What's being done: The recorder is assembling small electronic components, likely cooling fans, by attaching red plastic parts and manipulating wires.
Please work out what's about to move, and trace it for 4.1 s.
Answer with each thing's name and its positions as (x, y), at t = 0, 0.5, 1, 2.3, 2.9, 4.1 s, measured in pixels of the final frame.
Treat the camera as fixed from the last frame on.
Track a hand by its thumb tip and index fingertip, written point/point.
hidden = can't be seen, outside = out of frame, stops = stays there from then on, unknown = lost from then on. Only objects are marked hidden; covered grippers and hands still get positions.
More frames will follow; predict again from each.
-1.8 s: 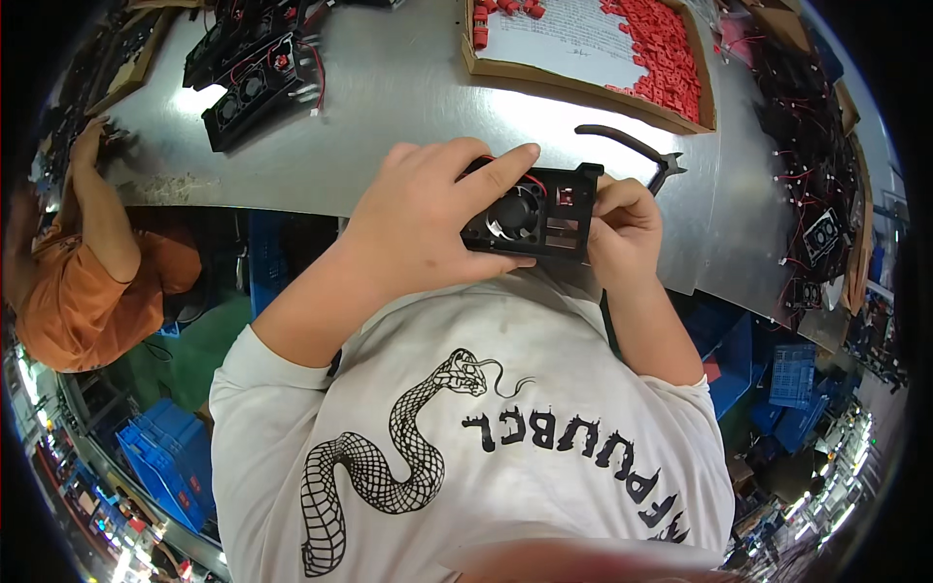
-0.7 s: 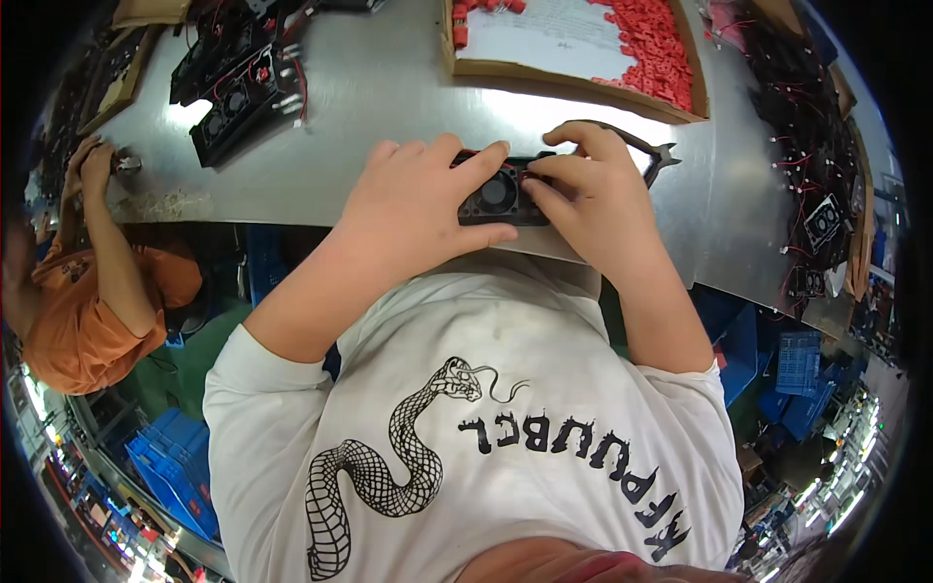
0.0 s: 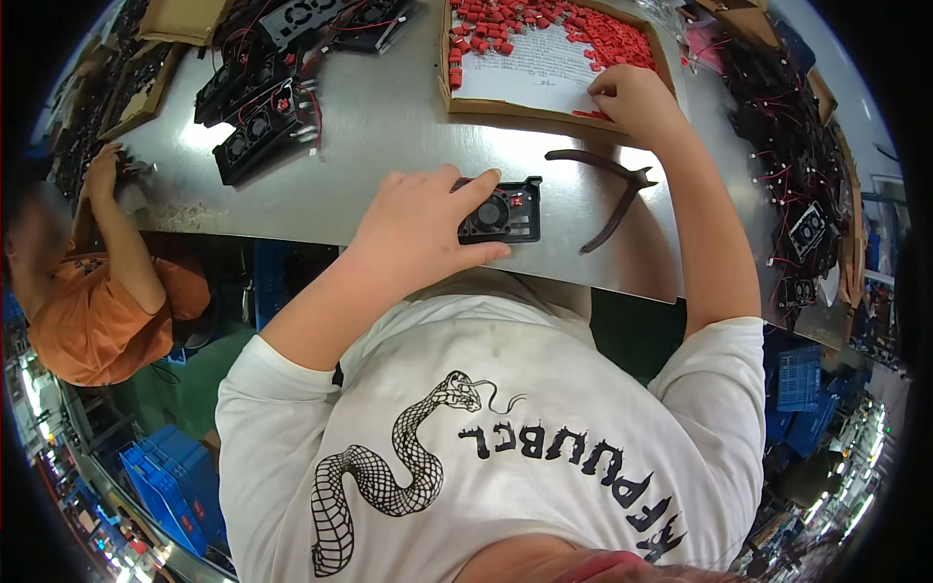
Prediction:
black dual-fan assembly: (472, 213) (474, 218) (473, 220) (493, 228) stops
dark-handled cutting pliers: (621, 182) (621, 182) (621, 182) (607, 218) (620, 197) (603, 223)
red plastic connector: (515, 200) hidden hidden (538, 217) stops
small red plastic clip: hidden (522, 205) (522, 208) (538, 217) stops
left hand: (498, 252)/(492, 178) (499, 256)/(495, 182) (496, 257)/(495, 186) (509, 258)/(516, 194) (515, 266)/(516, 197) (515, 266)/(516, 195)
right hand: (597, 97)/(594, 94) (538, 217)/(526, 207) (539, 218)/(527, 206) (699, 230)/(594, 214) (755, 222)/(635, 145) (712, 253)/(612, 187)

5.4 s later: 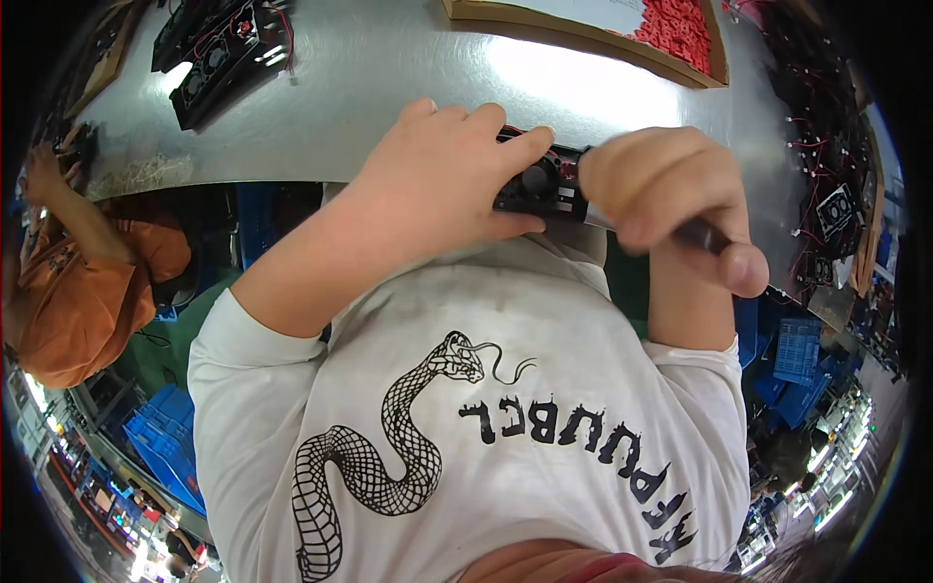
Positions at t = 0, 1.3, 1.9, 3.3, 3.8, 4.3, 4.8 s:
black dual-fan assembly: (513, 172) (513, 174) (456, 109) hidden hidden hidden hidden
black dual-fan assembly: hidden hidden hidden (479, 117) (441, 127) (457, 120) (461, 137)
dark-handled cutting pliers: (674, 222) (663, 202) (729, 164) (674, 138) stops
red plastic connector: hidden (567, 164) (506, 94) hidden hidden hidden hidden
small red plastic clip: hidden (567, 164) (506, 94) hidden hidden hidden hidden
red plastic connector: hidden hidden hidden hidden hidden outside (534, 38)
left hand: (526, 222)/(544, 145) (533, 219)/(538, 134) (456, 147)/(477, 56) (471, 162)/(476, 39) (437, 171)/(435, 80) (460, 159)/(456, 72) (498, 191)/(469, 84)
right hand: (757, 271)/(639, 198) (769, 319)/(733, 170) (792, 238)/(756, 141) (584, 37)/(580, 30) outside outside (545, 146)/(566, 141)

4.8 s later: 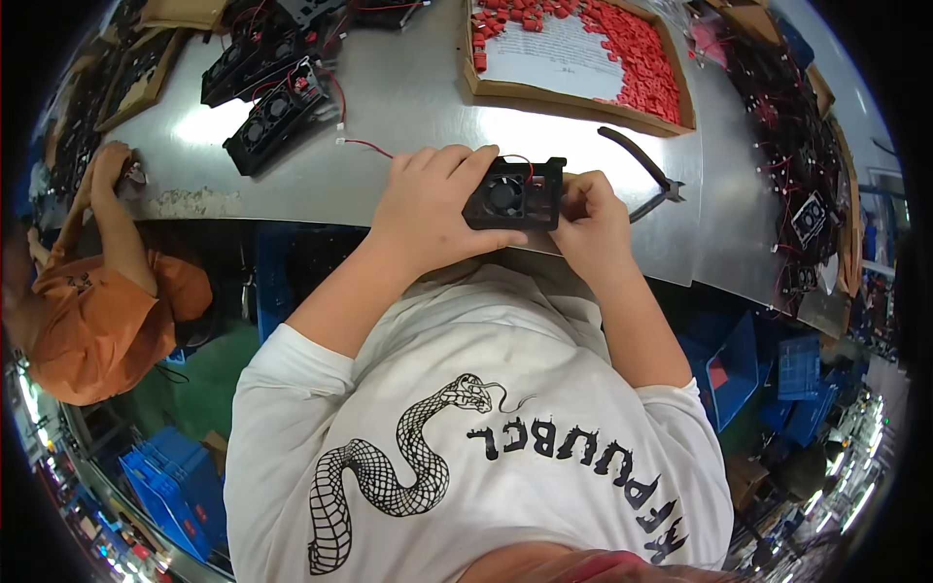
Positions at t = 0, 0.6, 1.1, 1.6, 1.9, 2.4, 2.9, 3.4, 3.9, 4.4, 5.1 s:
black dual-fan assembly: (484, 194) (484, 199) (486, 196) (490, 200) (495, 198) (506, 193) (512, 200) (512, 203) (501, 203) (521, 206) (521, 206)
dark-handled cutting pliers: (653, 184) (653, 184) (653, 184) (653, 184) (653, 184) (653, 184) (653, 184) (653, 184) (632, 172) (661, 187) (651, 166)
red plastic connector: (538, 109) (534, 191) (532, 187) (534, 190) (539, 188) (552, 186) (559, 187) (554, 189) (549, 192) (568, 195) (566, 198)
left hand: (515, 240)/(491, 149) (510, 246)/(494, 157) (509, 241)/(492, 157) (511, 244)/(499, 161) (514, 237)/(501, 161) (525, 235)/(512, 164) (528, 236)/(519, 166) (527, 240)/(519, 168) (520, 240)/(509, 168) (535, 240)/(534, 170) (533, 248)/(534, 176)
right hand: (550, 202)/(567, 196) (549, 208)/(570, 198) (563, 209)/(562, 184) (599, 150)/(597, 129) (609, 66)/(612, 61) (605, 72)/(607, 64) (573, 198)/(567, 185) (572, 207)/(563, 194) (611, 222)/(618, 151) (752, 206)/(680, 201) (724, 179)/(641, 183)

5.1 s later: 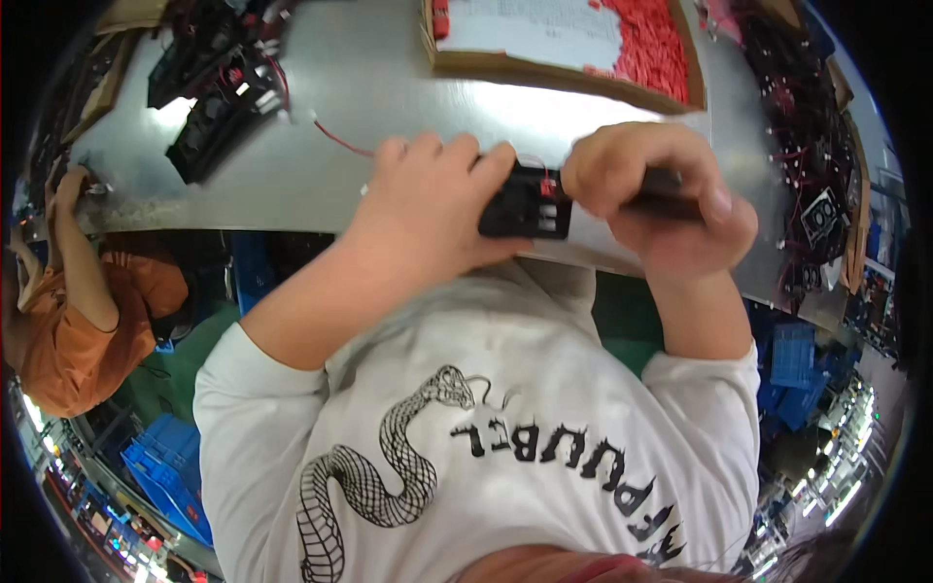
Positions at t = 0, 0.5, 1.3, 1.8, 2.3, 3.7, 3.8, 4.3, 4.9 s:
black dual-fan assembly: (493, 197) (499, 201) (497, 203) (503, 208) (507, 209) (503, 203) (504, 202) (503, 205) (169, 88)
dark-handled cutting pliers: (656, 194) (661, 195) (654, 271) (633, 213) (636, 208) (609, 281) (654, 253) (636, 233) (636, 165)
red plastic connector: (548, 187) (550, 191) (556, 203) (558, 208) (559, 208) (556, 202) (558, 203) (557, 201) hidden
small red plastic clip: (548, 187) (550, 191) (556, 203) (558, 208) (559, 208) (556, 202) (558, 203) (557, 201) hidden
left hand: (508, 244)/(509, 161) (520, 245)/(507, 161) (514, 240)/(516, 160) (519, 254)/(513, 175) (520, 254)/(514, 174) (519, 250)/(513, 168) (514, 253)/(514, 163) (513, 254)/(519, 170) (247, 78)/(173, 21)
right hand: (757, 210)/(639, 195) (813, 252)/(722, 150) (748, 265)/(623, 253) (773, 276)/(658, 133) (762, 279)/(664, 139) (653, 375)/(626, 300) (732, 392)/(742, 279) (756, 317)/(726, 217) (641, 147)/(671, 79)

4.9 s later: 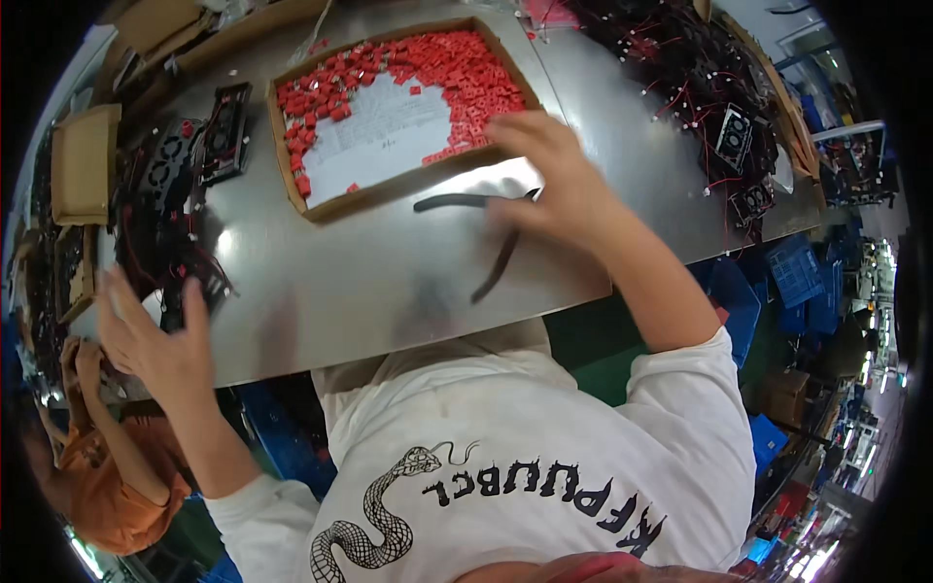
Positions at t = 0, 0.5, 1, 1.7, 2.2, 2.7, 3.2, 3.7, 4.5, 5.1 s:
black dual-fan assembly: hidden (621, 20) (582, 114) (349, 238) (318, 306) (338, 290) (339, 292) (332, 299) (428, 381) (358, 312)
red plastic connector: hidden hidden hidden hidden hidden hidden (370, 130) (432, 241) (399, 260) (420, 257)
left hand: (191, 275)/(124, 251) (335, 326)/(311, 284) (355, 321)/(343, 286) (295, 247)/(289, 224) (341, 289)/(277, 226) (331, 245)/(309, 240) (341, 246)/(306, 211) (362, 305)/(286, 260) (438, 412)/(474, 336) (400, 339)/(341, 268)
right hand: (508, 198)/(505, 122) (623, 41)/(623, 37) (599, 149)/(610, 139) (386, 298)/(379, 287) (346, 161)/(328, 143) (360, 103)/(349, 91) (374, 138)/(361, 114) (434, 254)/(420, 232) (423, 284)/(390, 274) (422, 264)/(419, 251)

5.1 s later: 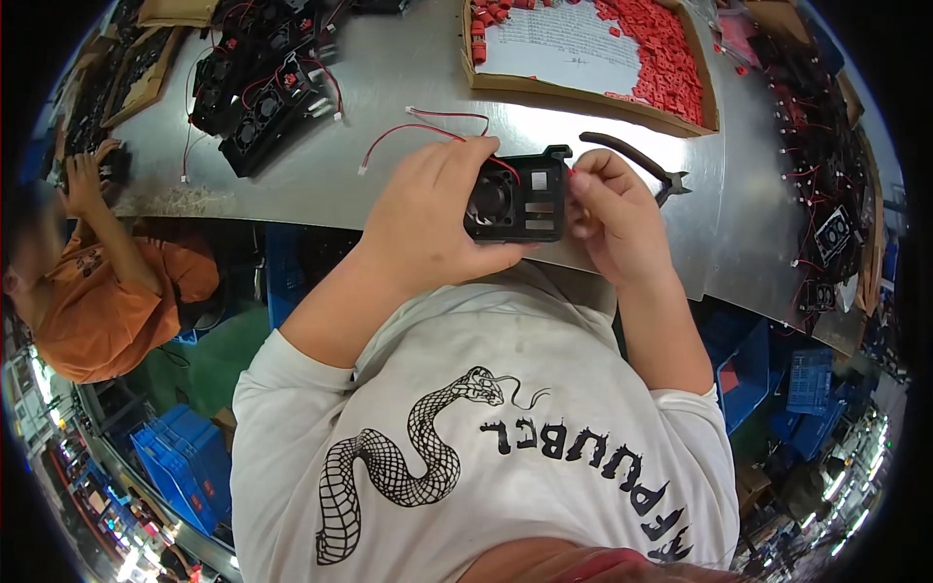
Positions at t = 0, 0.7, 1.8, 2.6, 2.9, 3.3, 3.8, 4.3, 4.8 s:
black dual-fan assembly: (487, 198) (483, 218) (519, 191) (529, 200) (532, 207) (536, 206) (519, 207) (514, 212) (516, 214)
red plastic connector: (573, 175) (544, 205) (561, 182) (562, 182) (561, 186) (560, 190) (559, 196) (555, 199) hidden
small red plastic clip: hidden hidden hidden hidden hidden hidden hidden (578, 192) (557, 197)
left hand: (514, 245)/(495, 145) (516, 263)/(501, 158) (549, 238)/(538, 156) (552, 245)/(545, 165) (558, 252)/(549, 178) (557, 248)/(548, 180) (542, 252)/(539, 176) (536, 255)/(528, 180) (541, 254)/(530, 177)
right hand: (575, 182)/(572, 169) (556, 214)/(544, 190) (574, 201)/(588, 142) (586, 201)/(577, 185) (589, 208)/(584, 196) (586, 205)/(582, 191) (621, 41)/(616, 26) (598, 187)/(593, 175) (567, 211)/(562, 201)

